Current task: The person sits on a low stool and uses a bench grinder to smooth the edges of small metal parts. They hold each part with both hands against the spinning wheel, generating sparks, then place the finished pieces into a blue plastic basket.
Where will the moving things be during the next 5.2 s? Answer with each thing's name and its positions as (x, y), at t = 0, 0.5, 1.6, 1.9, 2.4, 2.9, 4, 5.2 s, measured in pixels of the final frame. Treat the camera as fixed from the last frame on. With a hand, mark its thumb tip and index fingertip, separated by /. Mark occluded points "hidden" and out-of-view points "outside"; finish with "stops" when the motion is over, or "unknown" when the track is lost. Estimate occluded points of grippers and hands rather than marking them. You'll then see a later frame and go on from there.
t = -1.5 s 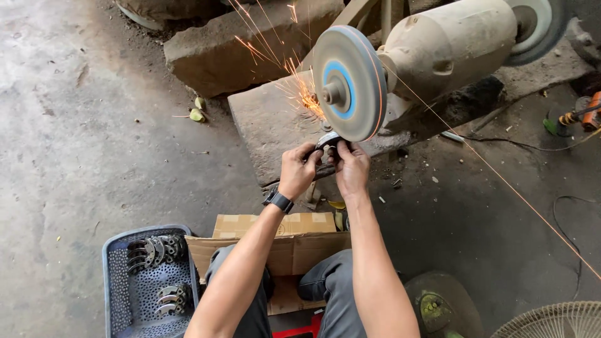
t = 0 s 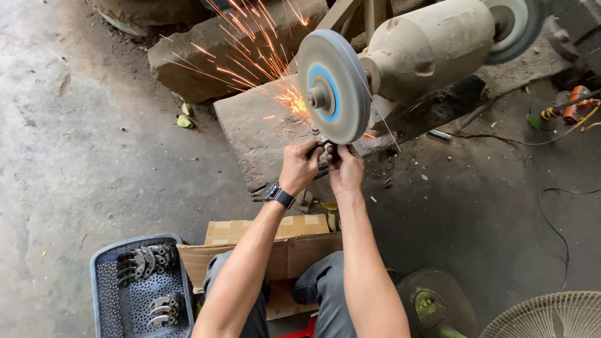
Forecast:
curved metal brake shoe: (328, 144) (308, 138) (315, 138) (315, 136) (307, 137) (309, 138) (309, 137) (319, 141)
left hand: (321, 149)/(318, 145) (295, 151)/(295, 144) (306, 152)/(306, 149) (302, 152)/(301, 150) (293, 151)/(293, 144) (298, 153)/(298, 150) (299, 151)/(299, 146) (305, 151)/(304, 143)
right hand: (340, 142)/(338, 136) (318, 139)/(314, 135) (326, 139)/(322, 135) (324, 139)/(319, 136) (317, 140)/(313, 135) (319, 140)/(315, 136) (321, 139)/(316, 135) (330, 146)/(328, 140)

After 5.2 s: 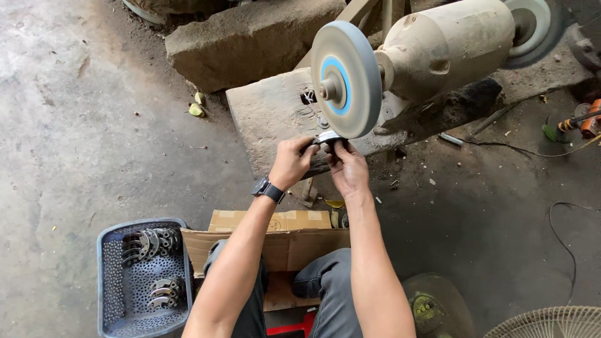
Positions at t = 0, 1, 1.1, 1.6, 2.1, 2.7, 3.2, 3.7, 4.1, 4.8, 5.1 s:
curved metal brake shoe: (330, 138) (342, 141) (341, 142) (331, 136) (348, 145) (338, 143) (323, 136) (325, 133) (326, 135) (324, 134) (319, 131)
left hand: (315, 147)/(314, 139) (336, 146)/(334, 143) (334, 146)/(332, 141) (323, 149)/(321, 147) (338, 146)/(338, 138) (333, 148)/(331, 146) (306, 148)/(307, 141) (315, 144)/(316, 137) (319, 147)/(319, 140) (316, 148)/(315, 147) (307, 146)/(309, 142)
right hand: (340, 143)/(338, 138) (358, 138)/(355, 132) (357, 139)/(354, 133) (344, 137)/(341, 131) (362, 139)/(358, 133) (354, 138)/(352, 132) (330, 141)/(326, 136) (337, 136)/(334, 131) (340, 137)/(338, 132) (337, 136)/(334, 131) (329, 133)/(325, 130)

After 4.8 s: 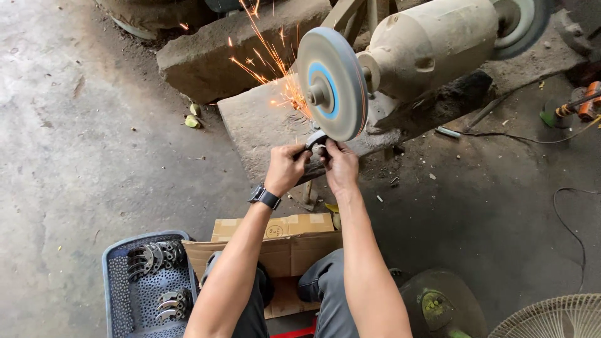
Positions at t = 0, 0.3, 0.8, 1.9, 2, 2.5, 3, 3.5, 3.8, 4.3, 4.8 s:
curved metal brake shoe: (316, 139) (310, 136) (308, 138) (314, 136) (313, 136) (307, 137) (313, 142) (337, 150) (334, 149) (319, 146) (328, 144)
left hand: (307, 154)/(307, 152) (299, 152)/(301, 148) (300, 150)/(300, 142) (301, 149)/(302, 143) (302, 150)/(302, 143) (297, 149)/(297, 141) (296, 154)/(297, 148) (323, 146)/(323, 148) (320, 150)/(320, 147) (312, 159)/(314, 161) (305, 153)/(313, 141)
right hand: (329, 140)/(326, 135) (320, 138)/(316, 134) (323, 139)/(319, 134) (324, 138)/(318, 135) (325, 139)/(320, 136) (320, 139)/(317, 137) (323, 147)/(317, 143) (347, 152)/(339, 150) (345, 148)/(337, 147) (332, 140)/(325, 141) (336, 149)/(333, 143)

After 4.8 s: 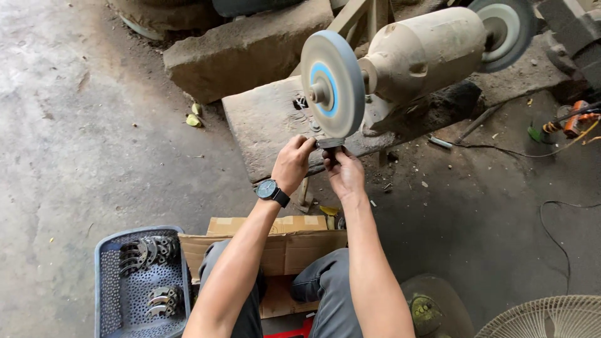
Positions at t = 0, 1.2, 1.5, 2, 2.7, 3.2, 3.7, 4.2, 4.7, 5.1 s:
curved metal brake shoe: (330, 144) (272, 171) (220, 219) (146, 262) (126, 264) (140, 244) hidden hidden hidden hidden
curved metal brake shoe: hidden hidden hidden hidden hidden hidden hidden (413, 274) (380, 245) (387, 223)
left hand: (307, 150)/(316, 139) (265, 197)/(268, 187) (222, 249)/(219, 236) (159, 288)/(149, 271) (138, 263)/(134, 266) (151, 240)/(145, 244) (136, 210)/(134, 203) (362, 247)/(369, 234) (388, 235)/(390, 226) (369, 225)/(370, 218)
right hand: (337, 149)/(334, 143) (282, 159)/(273, 162) (225, 205)/(218, 211) (145, 251)/(145, 252) (88, 236)/(82, 233) (112, 211)/(108, 207) (159, 209)/(155, 204) (396, 200)/(392, 199) (363, 246)/(372, 242) (373, 226)/(380, 225)

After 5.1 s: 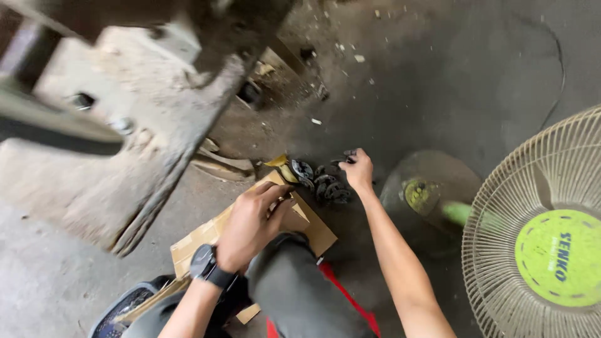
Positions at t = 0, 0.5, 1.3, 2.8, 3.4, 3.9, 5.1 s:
curved metal brake shoe: (347, 157) (148, 217) (90, 190) (58, 203) (80, 198) (79, 197) (60, 204)
left hand: (289, 203)/(289, 190) (210, 186)/(214, 182) (141, 167)/(144, 164) (132, 175)/(130, 175) (140, 164)/(137, 160) (144, 169)/(141, 169) (141, 184)/(133, 174)
right hand: (341, 163)/(348, 157) (228, 154)/(221, 145) (192, 138)/(189, 129) (171, 145)/(170, 136) (190, 135)/(186, 125) (186, 137)/(183, 128) (175, 146)/(171, 139)

